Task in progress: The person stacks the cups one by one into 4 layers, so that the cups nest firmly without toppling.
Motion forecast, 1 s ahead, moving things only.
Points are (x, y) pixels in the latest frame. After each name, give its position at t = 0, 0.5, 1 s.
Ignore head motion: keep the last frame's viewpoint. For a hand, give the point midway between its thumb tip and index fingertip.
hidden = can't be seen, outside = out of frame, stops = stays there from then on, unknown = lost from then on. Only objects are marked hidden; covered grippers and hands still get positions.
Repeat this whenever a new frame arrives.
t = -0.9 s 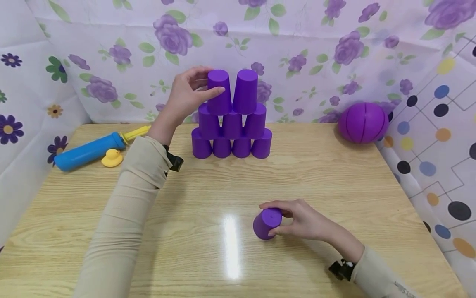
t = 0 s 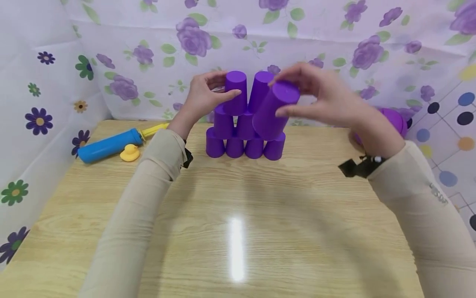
purple plastic cup: (275, 110) (257, 52) (251, 54)
right hand: (274, 101) (255, 38) (243, 37)

